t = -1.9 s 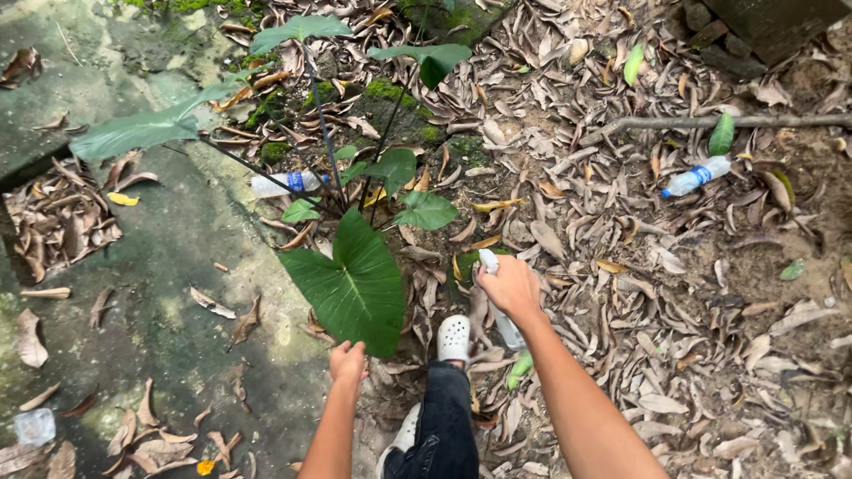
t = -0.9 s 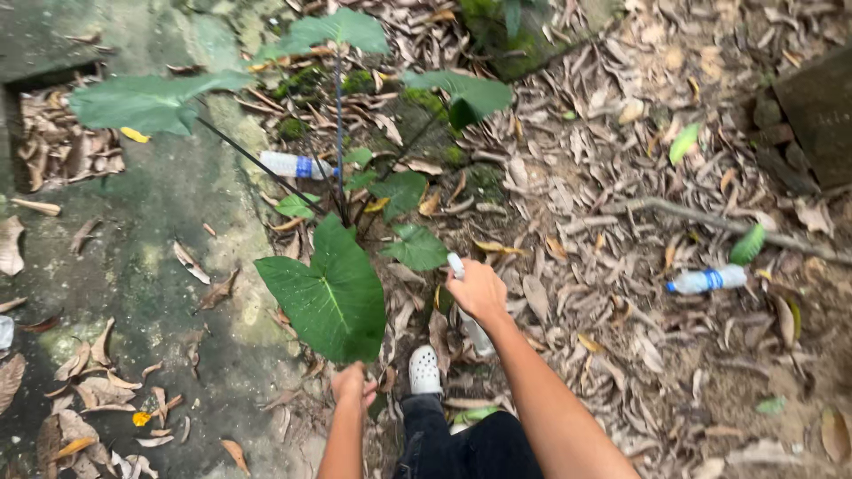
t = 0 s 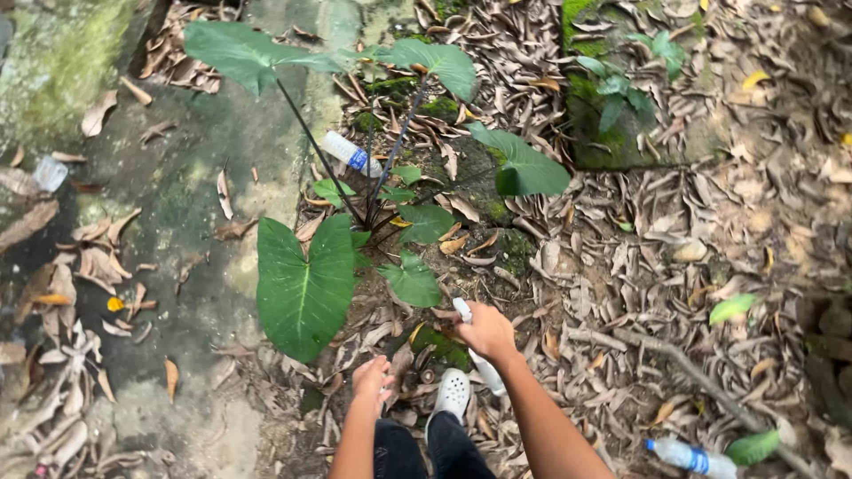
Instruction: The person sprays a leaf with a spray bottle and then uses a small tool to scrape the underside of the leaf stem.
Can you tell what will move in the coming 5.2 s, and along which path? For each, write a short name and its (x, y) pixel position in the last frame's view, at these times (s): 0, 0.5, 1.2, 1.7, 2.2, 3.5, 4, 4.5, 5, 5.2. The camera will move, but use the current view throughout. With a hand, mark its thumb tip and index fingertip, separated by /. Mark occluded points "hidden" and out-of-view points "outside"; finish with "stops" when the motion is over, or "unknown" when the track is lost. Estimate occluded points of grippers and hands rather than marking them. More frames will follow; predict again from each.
white translucent spray bottle: (481, 353) (469, 344) (444, 323) (445, 322) (459, 329) (465, 341) (471, 347) (459, 345) (462, 348) (465, 349)
left hand: (384, 354)/(386, 355) (406, 359)/(409, 358) (408, 323)/(404, 312) (414, 318)/(405, 307) (410, 314)/(405, 308) (408, 303)/(401, 298) (401, 301)/(397, 299) (395, 301)/(389, 305) (395, 313)/(390, 309) (395, 313)/(390, 310)
right hand: (461, 329)/(460, 323) (449, 318)/(449, 314) (424, 298)/(429, 298) (426, 307)/(427, 304) (440, 306)/(444, 308) (447, 317)/(450, 315) (451, 323)/(454, 323) (442, 329)/(441, 326) (447, 338)/(443, 337) (450, 338)/(448, 334)

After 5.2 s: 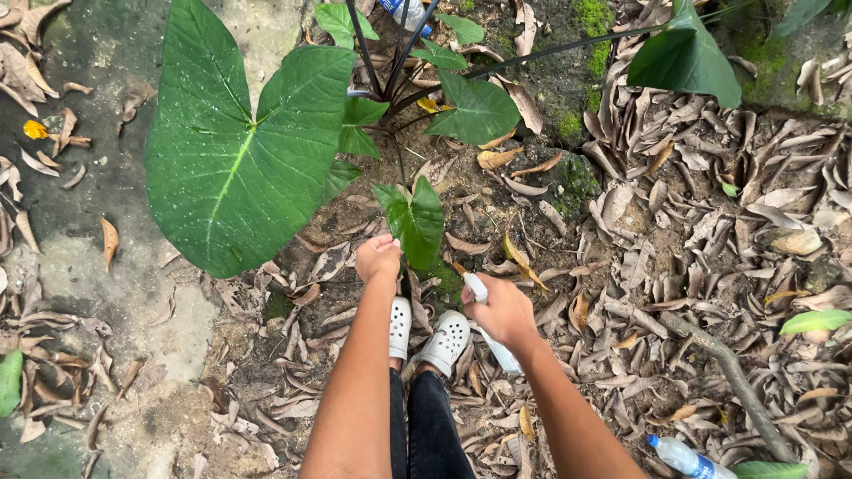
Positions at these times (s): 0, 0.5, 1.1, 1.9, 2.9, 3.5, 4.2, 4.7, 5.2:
white translucent spray bottle: (490, 327) (503, 317) (488, 281) (487, 281) (482, 280) (473, 286) (492, 318) (489, 308) (477, 288)
left hand: (397, 246)/(390, 239) (398, 245)/(391, 237) (402, 245)/(395, 239) (402, 256)/(396, 251) (408, 257)/(402, 251) stops
right hand: (473, 308)/(469, 301) (485, 291)/(489, 292) (476, 268)/(484, 265) (469, 257)/(466, 253) (459, 254)/(450, 249) (447, 261)/(439, 260) (471, 285)/(462, 292) (466, 282)/(460, 284) (455, 261)/(446, 258)

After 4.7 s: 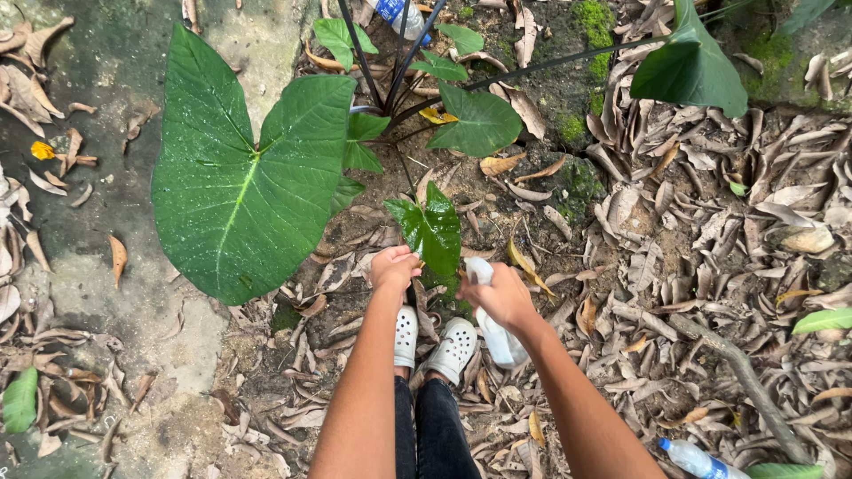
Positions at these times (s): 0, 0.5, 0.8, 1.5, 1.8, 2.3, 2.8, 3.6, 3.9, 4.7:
white translucent spray bottle: (494, 317) (482, 297) (483, 296) (483, 292) (490, 298) (498, 319) (480, 317) (417, 351) (412, 355) (386, 356)
large heart-shaped taro leaf: (249, 173) (249, 173) (249, 173) (249, 173) (249, 173) (249, 173) (249, 173) (283, 212) (292, 215) (278, 209)
left hand: (415, 258)/(411, 252) (415, 258)/(411, 252) (415, 260)/(411, 253) (419, 262)/(413, 254) (418, 263)/(414, 255) (420, 260)/(416, 253) (416, 261)/(412, 254) (321, 274)/(320, 286) (341, 272)/(341, 287) (339, 266)/(340, 278)
right hand: (472, 291)/(465, 293) (460, 271)/(451, 268) (462, 275)/(453, 267) (461, 270)/(452, 263) (465, 273)/(459, 271) (475, 296)/(468, 290) (455, 297)/(451, 280) (375, 319)/(373, 305) (367, 313)/(378, 300) (351, 333)/(353, 314)

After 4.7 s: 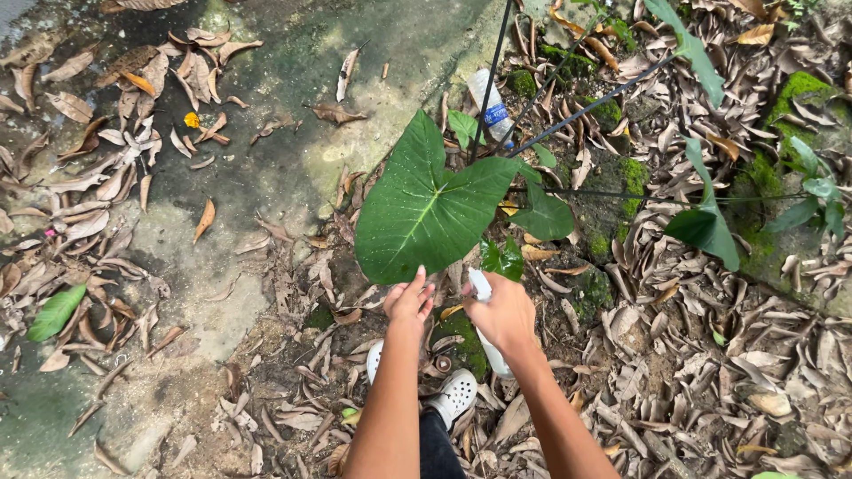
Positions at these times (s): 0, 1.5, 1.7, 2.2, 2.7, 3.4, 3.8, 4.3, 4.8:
white translucent spray bottle: (489, 326) (486, 298) (487, 300) (488, 306) (492, 308) (513, 332) (510, 327) (517, 328) (498, 320)
large heart-shaped taro leaf: (429, 206) (429, 209) (431, 209) (430, 209) (432, 209) (423, 211) (427, 221) (427, 231) (424, 234)
left hand: (423, 270)/(417, 281) (426, 276)/(420, 286) (425, 276)/(420, 286) (425, 277)/(419, 287) (425, 278)/(419, 289) (419, 283)/(370, 284) (444, 287)/(421, 238) (439, 302)/(421, 253) (441, 302)/(419, 258)
right hand: (471, 301)/(470, 291) (469, 270)/(470, 274) (467, 269)/(464, 270) (468, 274)/(476, 274) (470, 272)/(475, 272) (494, 303)/(491, 289) (492, 294)/(492, 285) (502, 291)/(507, 287) (482, 294)/(477, 284)

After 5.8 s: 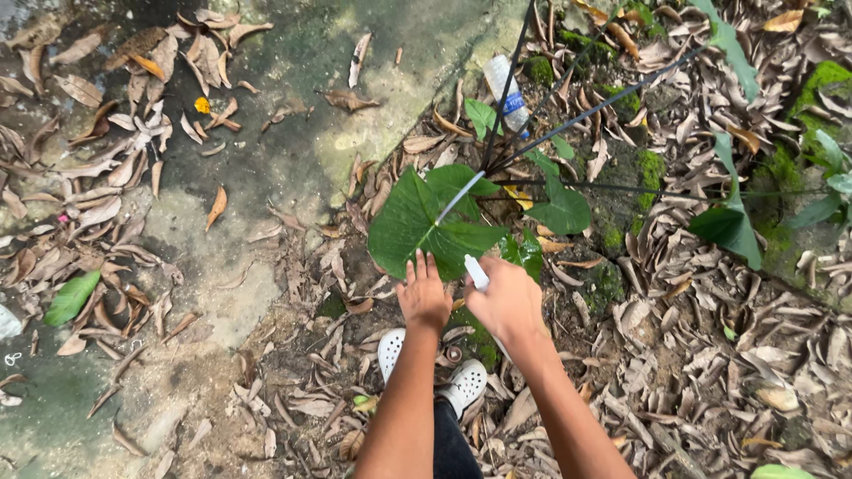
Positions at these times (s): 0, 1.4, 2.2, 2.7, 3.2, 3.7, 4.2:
white translucent spray bottle: (490, 303) (475, 291) (494, 317) (498, 326) (515, 328) (510, 334) (502, 338)
large heart-shaped taro leaf: (431, 229) (434, 231) (438, 224) (440, 221) (444, 218) (450, 215) (457, 215)
left hand: (449, 290)/(425, 251) (450, 294)/(432, 253) (449, 293)/(436, 247) (447, 295)/(435, 246) (459, 295)/(438, 243) (454, 291)/(444, 238) (449, 294)/(453, 259)
right hand: (473, 281)/(477, 278) (459, 278)/(461, 266) (480, 301)/(481, 292) (484, 302)/(485, 293) (507, 301)/(508, 299) (499, 312)/(498, 307) (491, 315)/(491, 310)

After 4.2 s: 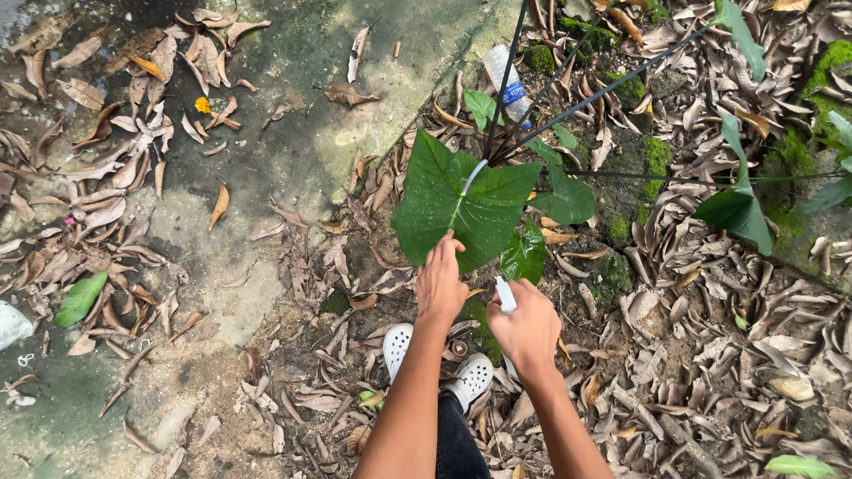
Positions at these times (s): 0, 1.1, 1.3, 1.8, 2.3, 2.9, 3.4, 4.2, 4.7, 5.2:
white translucent spray bottle: (509, 327) (481, 318) (476, 315) (469, 319) (479, 316) (478, 331) (516, 335) (612, 364) (653, 355) (717, 325)
large heart-shaped taro leaf: (461, 204) (433, 184) (434, 191) (448, 193) (444, 192) stops
left hand: (454, 285)/(458, 249) (401, 267)/(397, 242) (386, 263)/(373, 250) (397, 264)/(390, 261) (389, 268)/(383, 264) (392, 274)/(386, 268) (398, 278)/(380, 279) (432, 271)/(432, 278) (496, 284)/(494, 285) (535, 268)/(532, 273)
right hand: (497, 303)/(497, 299) (466, 292)/(469, 288) (463, 290)/(462, 286) (454, 291)/(454, 286) (463, 287)/(464, 278) (463, 312)/(459, 305) (507, 297)/(508, 295) (610, 323)/(608, 324) (655, 318)/(650, 315) (715, 296)/(708, 286)

